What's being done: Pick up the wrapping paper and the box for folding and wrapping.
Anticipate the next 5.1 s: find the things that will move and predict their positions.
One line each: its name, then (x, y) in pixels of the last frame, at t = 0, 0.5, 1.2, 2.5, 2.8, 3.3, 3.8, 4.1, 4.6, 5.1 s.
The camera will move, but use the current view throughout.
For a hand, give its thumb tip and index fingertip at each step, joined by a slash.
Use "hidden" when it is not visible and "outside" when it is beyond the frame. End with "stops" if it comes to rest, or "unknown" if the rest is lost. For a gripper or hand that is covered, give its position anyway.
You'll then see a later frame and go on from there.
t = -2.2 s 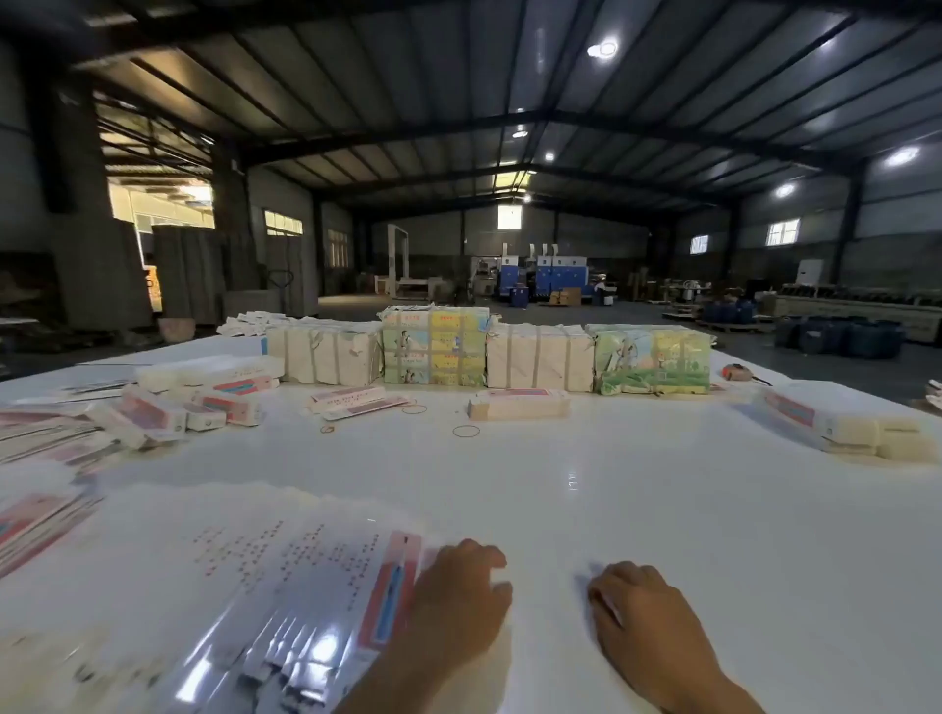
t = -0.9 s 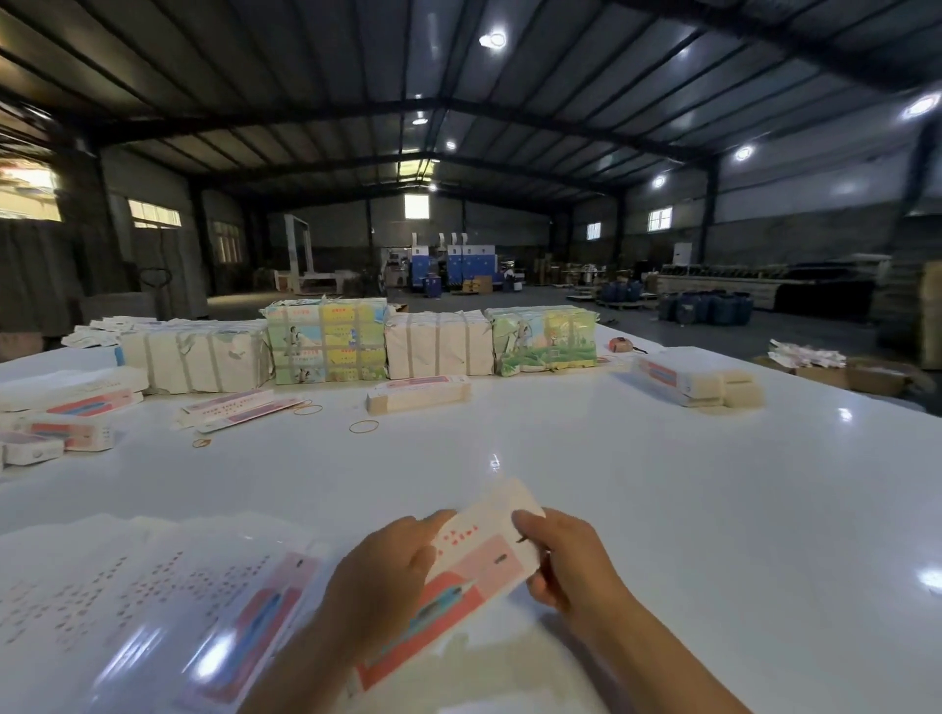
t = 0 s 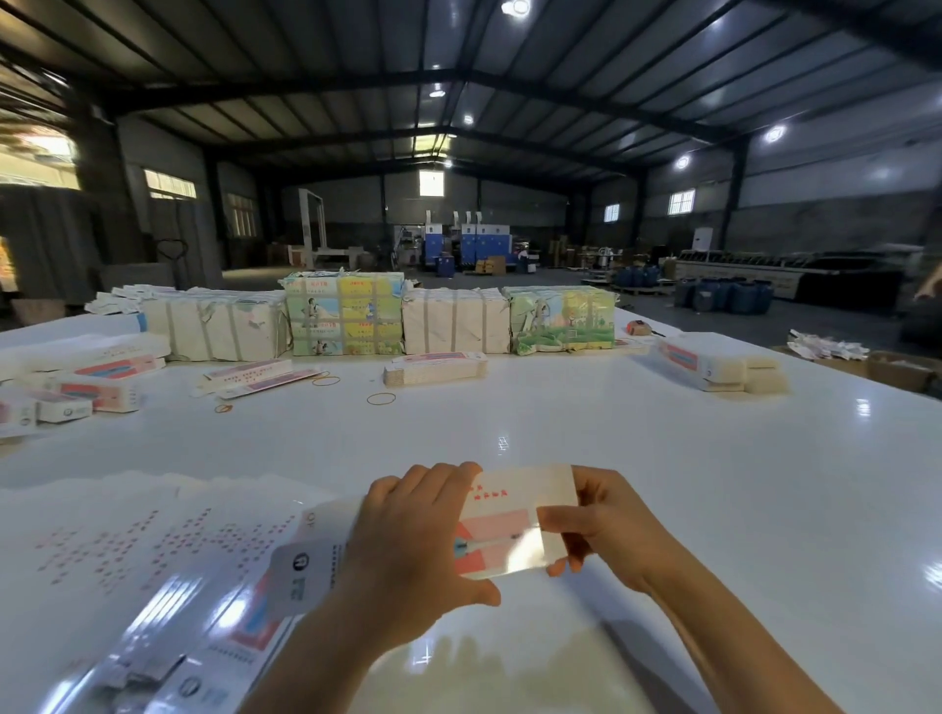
pink and white toothbrush carton: (427, 537) (452, 541) (439, 511) (460, 537) (461, 543) (456, 535) (464, 533) (416, 552) (310, 604) (587, 582)
left hand: (512, 597)/(486, 474) (507, 580)/(484, 483) (497, 537)/(450, 486) (517, 554)/(471, 492) (515, 552)/(476, 490) (506, 533)/(465, 452) (498, 577)/(466, 489) (500, 593)/(467, 494) (492, 604)/(467, 505) unknown
right hand: (534, 521)/(513, 493) (534, 541)/(502, 512) (530, 475)/(518, 468) (511, 498)/(534, 465) (526, 494)/(522, 480) (511, 479)/(487, 480) (521, 484)/(490, 509) (516, 490)/(488, 500) (473, 537)/(464, 486) unknown

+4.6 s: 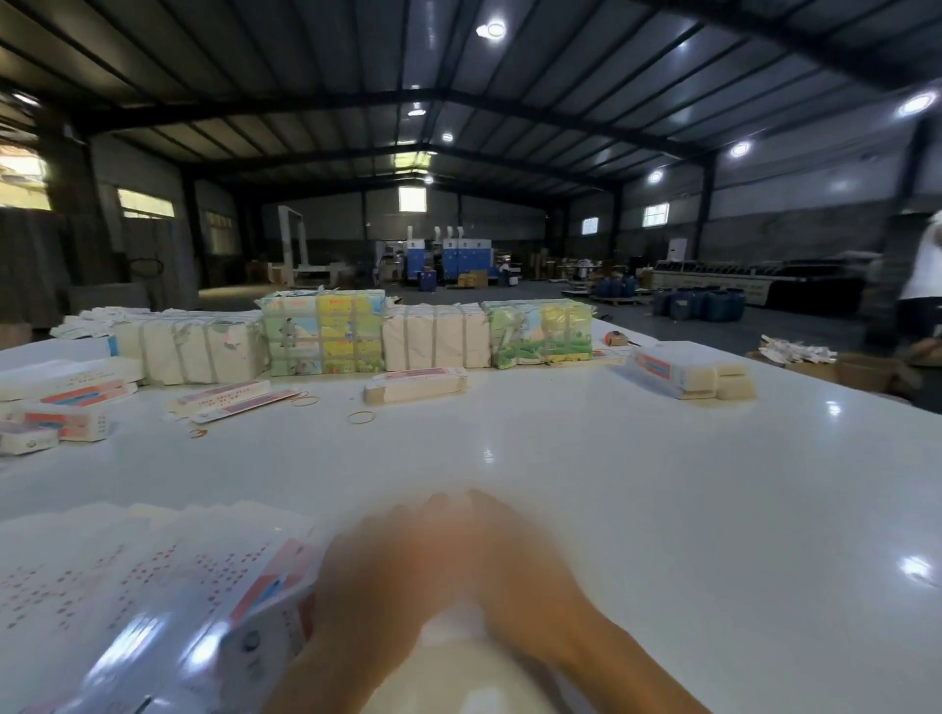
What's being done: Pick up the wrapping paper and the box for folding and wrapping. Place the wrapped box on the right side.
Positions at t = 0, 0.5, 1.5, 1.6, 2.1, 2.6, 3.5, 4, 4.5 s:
pink and white toothbrush carton: (280, 633) (415, 616) (867, 558) stops
pink and white toothbrush carton: (243, 596) (243, 596) (243, 596) (243, 596) (243, 596) (220, 627) (282, 560) (484, 603) (475, 597)

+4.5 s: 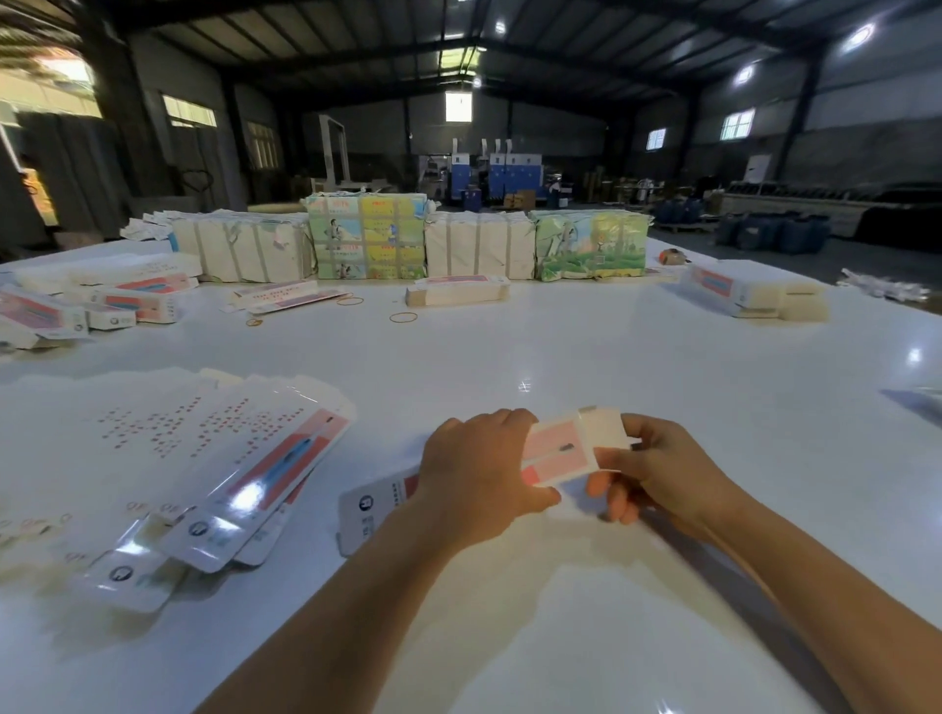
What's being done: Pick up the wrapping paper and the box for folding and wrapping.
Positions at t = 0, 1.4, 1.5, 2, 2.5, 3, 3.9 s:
pink and white toothbrush carton: (508, 464) (497, 468) (498, 470) (508, 484) (516, 474) (512, 465) (503, 464)
left hand: (562, 478)/(535, 415) (572, 476)/(530, 409) (575, 475)/(532, 409) (583, 471)/(537, 416) (593, 471)/(540, 425) (586, 455)/(544, 379) (574, 472)/(541, 403)
right hand: (592, 458)/(581, 440) (571, 442)/(562, 419) (573, 441)/(562, 423) (588, 442)/(569, 439) (592, 430)/(586, 455) (570, 426)/(574, 403) (593, 427)/(573, 406)

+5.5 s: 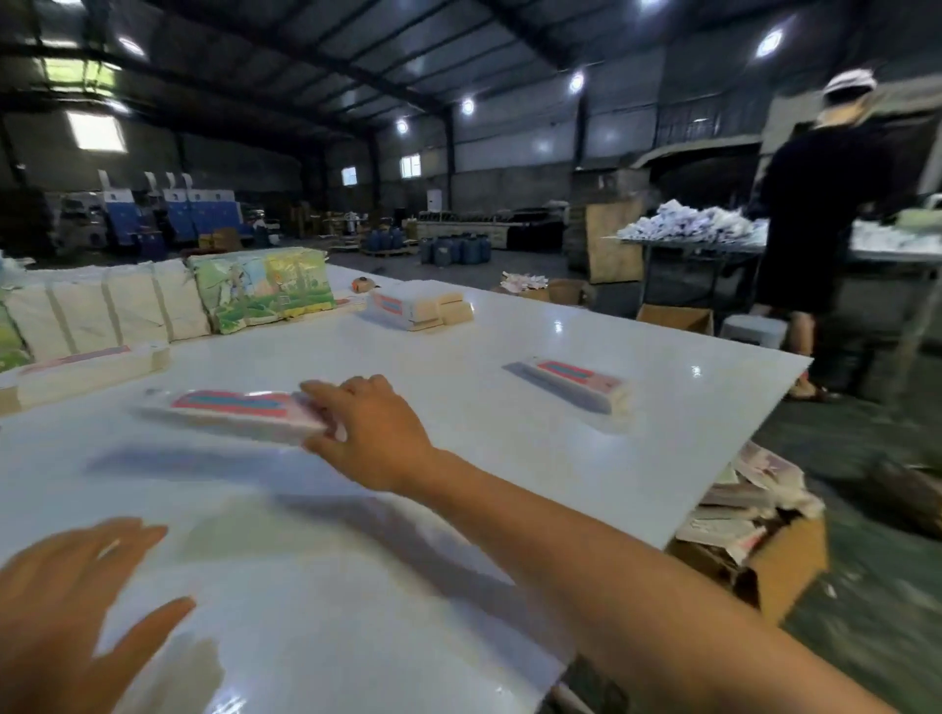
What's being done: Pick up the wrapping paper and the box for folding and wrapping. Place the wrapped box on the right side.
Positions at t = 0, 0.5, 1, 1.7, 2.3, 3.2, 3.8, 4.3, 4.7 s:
pink and white toothbrush carton: (243, 411) (569, 358) (563, 366) stops
pink and white toothbrush carton: outside outside outside outside outside (128, 627) (122, 628) (102, 625) (67, 629)
right hand: (308, 431)/(304, 375) (610, 377)/(602, 360) (453, 347)/(449, 329) (288, 536)/(299, 556) (328, 524)/(326, 522) (299, 497)/(287, 517) (278, 531)/(246, 528) (277, 528)/(256, 516) (235, 531)/(197, 532)

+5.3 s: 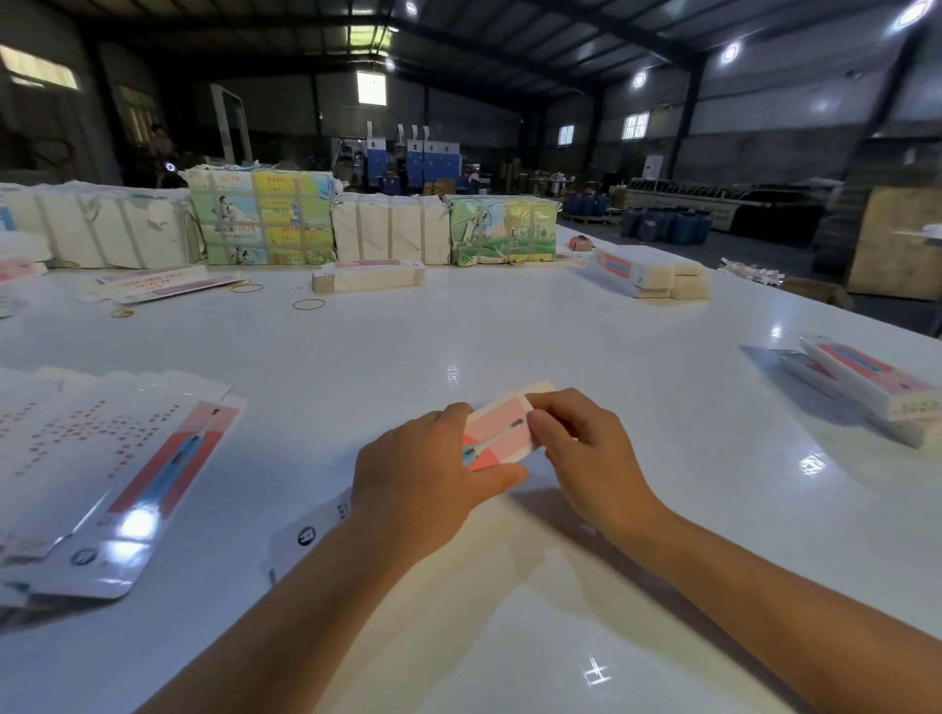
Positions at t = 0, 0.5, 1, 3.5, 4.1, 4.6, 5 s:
pink and white toothbrush carton: (459, 456) (462, 454) (448, 461) (859, 376) stops
pink and white toothbrush carton: (155, 474) (155, 474) (155, 474) (155, 474) (155, 474) (108, 492) (92, 478)
left hand: (523, 455)/(469, 421) (533, 447)/(474, 430) (519, 454)/(469, 409) (541, 494)/(538, 464) (496, 470)/(496, 437) (198, 493)/(90, 441) (135, 460)/(86, 446)
right hand: (534, 410)/(508, 410) (532, 401)/(508, 393) (536, 415)/(507, 402) outside (531, 443)/(527, 451) (529, 450)/(513, 443) (538, 446)/(531, 441)

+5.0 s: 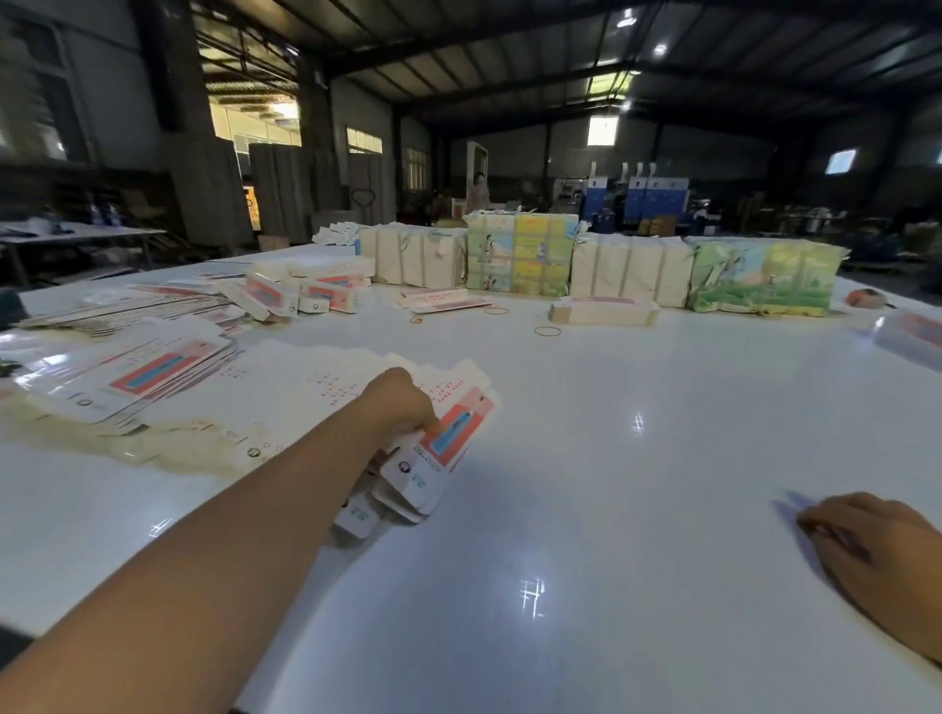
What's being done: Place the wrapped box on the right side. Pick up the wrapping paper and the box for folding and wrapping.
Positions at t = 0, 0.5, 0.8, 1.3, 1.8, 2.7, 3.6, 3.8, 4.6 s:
pink and white toothbrush carton: (439, 437) (698, 485) (731, 522) (723, 518) (718, 511) (745, 511) (736, 508) stops
left hand: (443, 432)/(416, 413) (636, 432)/(670, 441) (659, 456)/(689, 478) (785, 589)/(754, 459) (776, 568)/(726, 470) (799, 556)/(725, 474) (792, 539)/(720, 467) (786, 539)/(720, 457) (780, 566)/(710, 476)
right hand: (806, 532)/(794, 523) (845, 521)/(808, 520) (851, 501)/(815, 504) (809, 543)/(785, 509) (832, 520)/(820, 514) (846, 486)/(822, 485) (824, 481)/(786, 466) (839, 478)/(802, 464) (830, 501)/(809, 497)

